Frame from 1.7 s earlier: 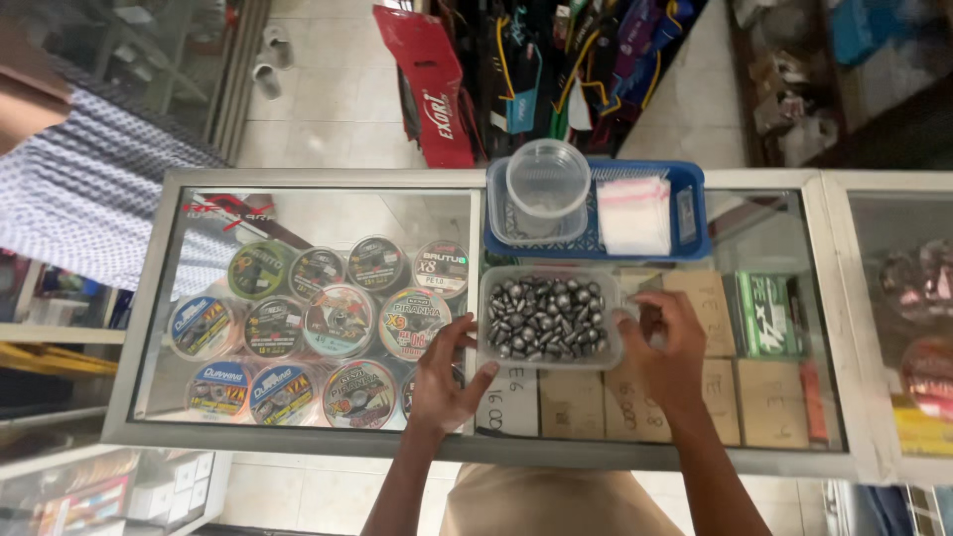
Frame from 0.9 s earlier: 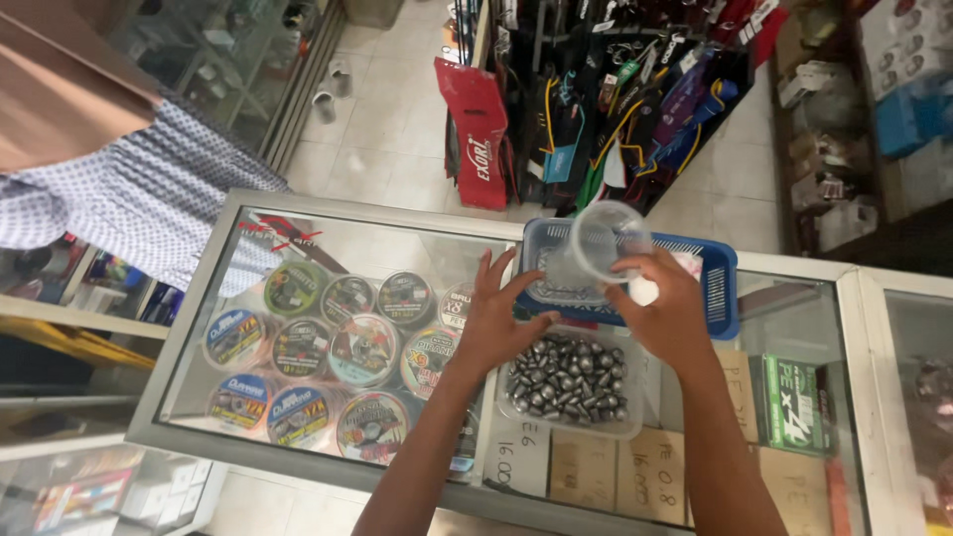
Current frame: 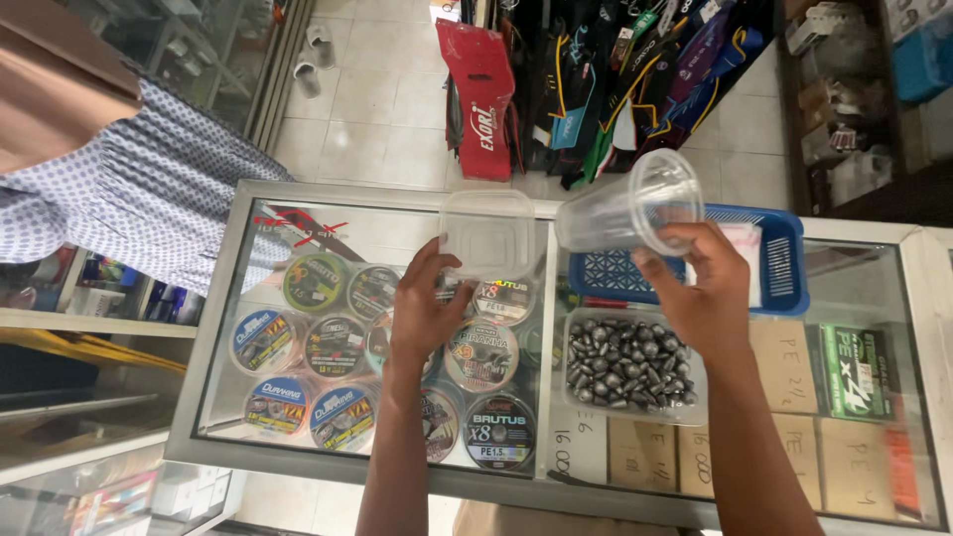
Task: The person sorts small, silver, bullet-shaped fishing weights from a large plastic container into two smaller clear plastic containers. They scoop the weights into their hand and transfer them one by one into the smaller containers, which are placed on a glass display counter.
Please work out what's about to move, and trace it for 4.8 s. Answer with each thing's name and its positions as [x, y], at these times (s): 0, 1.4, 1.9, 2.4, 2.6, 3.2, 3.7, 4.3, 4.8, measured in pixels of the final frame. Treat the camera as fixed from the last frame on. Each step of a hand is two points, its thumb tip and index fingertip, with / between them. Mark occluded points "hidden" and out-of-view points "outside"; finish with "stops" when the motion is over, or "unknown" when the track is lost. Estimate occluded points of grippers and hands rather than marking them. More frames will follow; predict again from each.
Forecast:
small square clear container: [487, 234] [410, 232] stops
clear plastic cup: [618, 211] [586, 246] [606, 243] [523, 208] [512, 215] [482, 235] [482, 233] [494, 236] [496, 234]
clear plastic cup: [637, 207] [595, 240] [656, 211] [703, 196] [684, 201] [565, 219] [572, 230] [580, 232] [580, 232]
blue plastic basket with zip bags: [688, 259] [688, 259] [688, 259] [688, 259] [688, 259] [691, 259] [711, 261] stops
left hand: [470, 285]/[458, 269] [604, 267]/[576, 194] [589, 282]/[577, 208] [547, 253]/[486, 204] [527, 270]/[486, 210] [483, 287]/[449, 212] [469, 284]/[429, 212] [481, 295]/[438, 214] [436, 285]/[434, 277]
right hand: [639, 253]/[659, 236] [602, 279]/[597, 271] [687, 234]/[680, 255] [760, 241]/[754, 253] [719, 243]/[720, 255] [556, 252]/[565, 251] [557, 267]/[567, 261] [559, 272]/[582, 254] [511, 272]/[504, 270]

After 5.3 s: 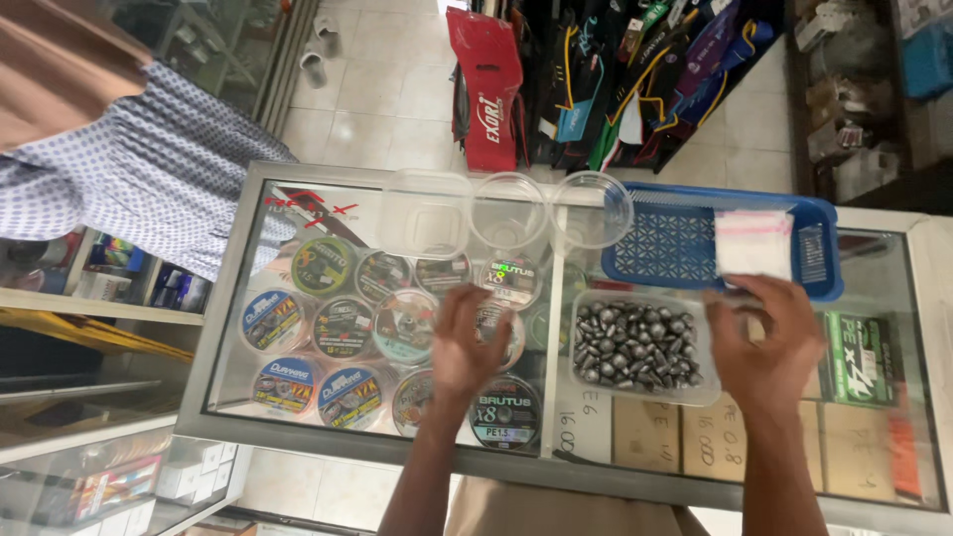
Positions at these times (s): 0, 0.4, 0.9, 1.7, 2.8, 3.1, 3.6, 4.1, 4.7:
clear plastic tub of fishing weights: [642, 347] [645, 346] [598, 345] [594, 339] [586, 345] stops
left hand: [508, 308]/[492, 295] [583, 362]/[571, 311] [526, 357]/[533, 319] [526, 338]/[540, 321] [522, 336]/[527, 321] stops
right hand: [713, 294]/[731, 278] [714, 357]/[712, 336] [669, 354]/[661, 326] [660, 352]/[659, 328] [578, 363]/[569, 318] [579, 348]/[566, 306] [585, 364]/[559, 316] [584, 355]/[569, 343] [588, 359]/[575, 346]

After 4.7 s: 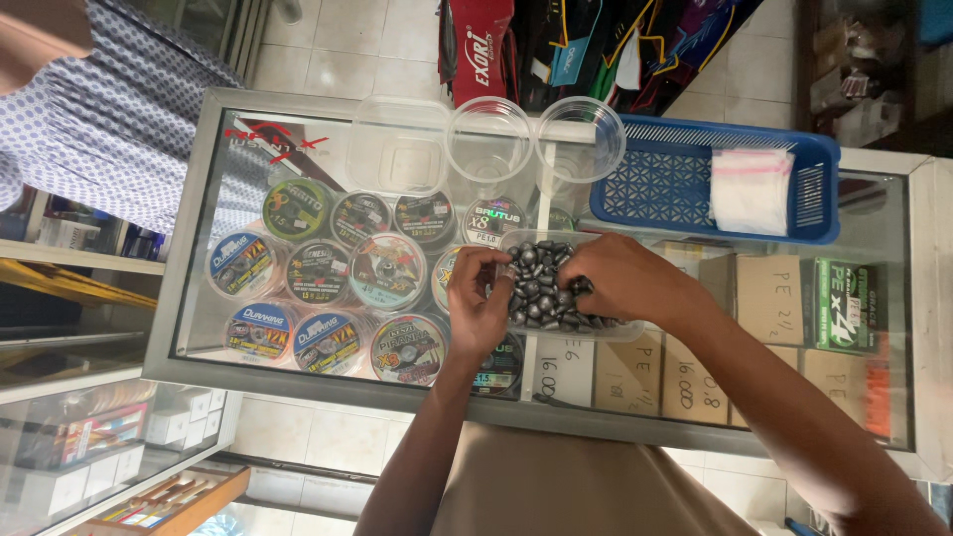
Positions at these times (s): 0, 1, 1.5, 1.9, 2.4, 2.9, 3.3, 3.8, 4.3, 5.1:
slim silver fishing weight: hidden hidden hidden hidden hidden [569, 223] [496, 142] [498, 154] [489, 157] [475, 162]
left hand: [505, 274]/[506, 262] [513, 261]/[534, 228] [527, 233]/[567, 217] [511, 234]/[559, 212] [512, 238]/[559, 217] [486, 241]/[512, 233] [445, 219]/[460, 209] [443, 214]/[465, 198] [444, 214]/[467, 196] [423, 206]/[462, 192]
right hand: [573, 299]/[560, 286] [588, 290]/[572, 273] [555, 312]/[530, 243] [578, 293]/[556, 236] [562, 291]/[544, 255] [564, 226]/[572, 207] [507, 139]/[505, 135] [504, 138]/[507, 143] [513, 146]/[511, 157] [453, 273]/[443, 250]

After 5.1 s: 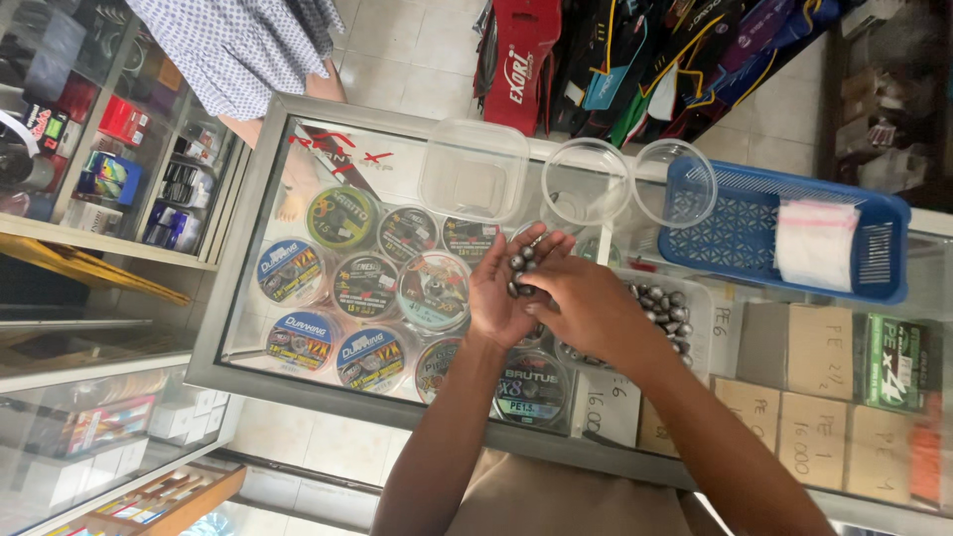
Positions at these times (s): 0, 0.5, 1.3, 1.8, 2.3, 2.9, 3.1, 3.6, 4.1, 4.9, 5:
slim silver fishing weight: [524, 289] [567, 274] [586, 195] hidden hidden hidden hidden hidden hidden hidden hidden
rounded silver fishing weight: hidden hidden hidden hidden [528, 260] [531, 269] [537, 263] [508, 189] [493, 199] [472, 211] [472, 211]
left hand: [499, 237]/[540, 226] [500, 236]/[540, 225] [516, 242]/[548, 225] [518, 245]/[546, 227] [513, 242]/[546, 229] [505, 242]/[551, 224] [504, 243]/[541, 224] [499, 246]/[526, 228] [481, 246]/[506, 227] [472, 235]/[518, 218] [473, 239]/[517, 221]
right hand: [532, 310]/[521, 285] [571, 288]/[567, 249] [586, 190]/[582, 192] [593, 175]/[596, 194] [562, 255]/[541, 249] [540, 273]/[526, 254] [543, 274]/[540, 241] [526, 198]/[501, 184] [478, 189]/[482, 192] [514, 281]/[498, 264] [513, 285]/[500, 263]

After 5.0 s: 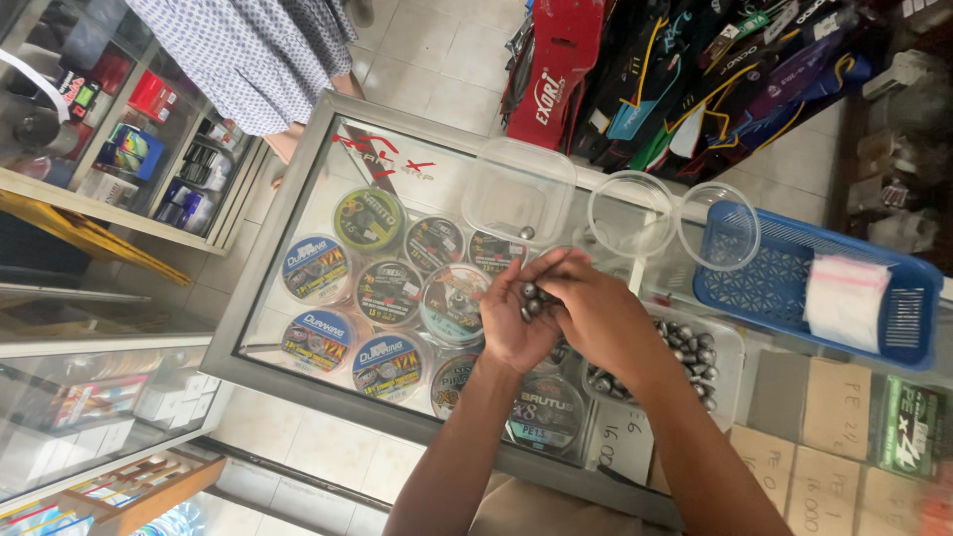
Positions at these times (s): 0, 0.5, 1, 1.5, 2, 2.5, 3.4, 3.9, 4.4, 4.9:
rounded silver fishing weight: hidden [556, 300] [567, 294] [556, 213] [508, 224] [527, 233] stops
rounded silver fishing weight: hidden hidden hidden hidden hidden [526, 290] [549, 304] [553, 310] [558, 291] [497, 211]
left hand: [515, 259]/[562, 246] [523, 264]/[564, 249] [521, 267]/[557, 252] [517, 269]/[553, 258] [509, 268]/[544, 257] [509, 265]/[545, 259] [527, 272]/[578, 260] [525, 271]/[574, 262] [516, 268]/[565, 260] [504, 270]/[534, 264]
right hand: [552, 311]/[540, 287] [560, 306]/[548, 283] [575, 301]/[569, 265] [569, 226]/[548, 199] [523, 220]/[505, 215] [521, 220]/[513, 225] [550, 323]/[542, 287] [553, 320]/[545, 298] [564, 294]/[557, 264] [503, 216]/[487, 202]

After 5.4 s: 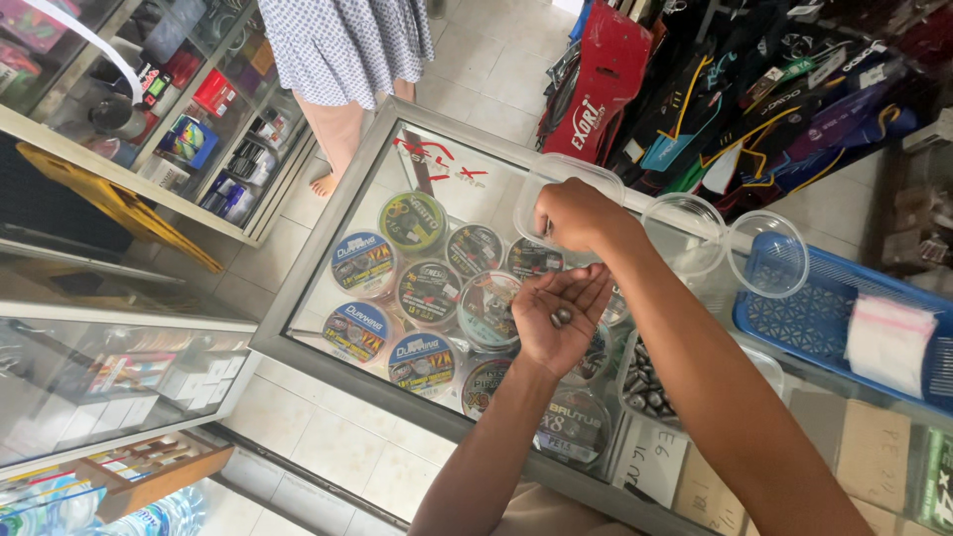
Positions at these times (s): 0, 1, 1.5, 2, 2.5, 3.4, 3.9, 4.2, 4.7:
rounded silver fishing weight: [564, 316] [580, 316] [614, 309] [579, 245] stops
slim silver fishing weight: [555, 320] [576, 320] [583, 320] [574, 317] [563, 314] [603, 323] [629, 329] [733, 334] hidden
left hand: [550, 277]/[582, 272] [563, 275]/[614, 268] [562, 275]/[609, 269] [552, 271]/[591, 264] [535, 266]/[579, 267] [539, 271]/[615, 262] [553, 275]/[632, 266] [574, 282]/[638, 275] [609, 309]/[639, 298]
right hand: [555, 232]/[541, 232] [592, 321]/[585, 300] [629, 318]/[622, 293] [581, 249]/[565, 228] [558, 235]/[554, 227] [590, 329]/[579, 302] [631, 342]/[626, 319] [732, 353]/[721, 322] [810, 282]/[787, 271]

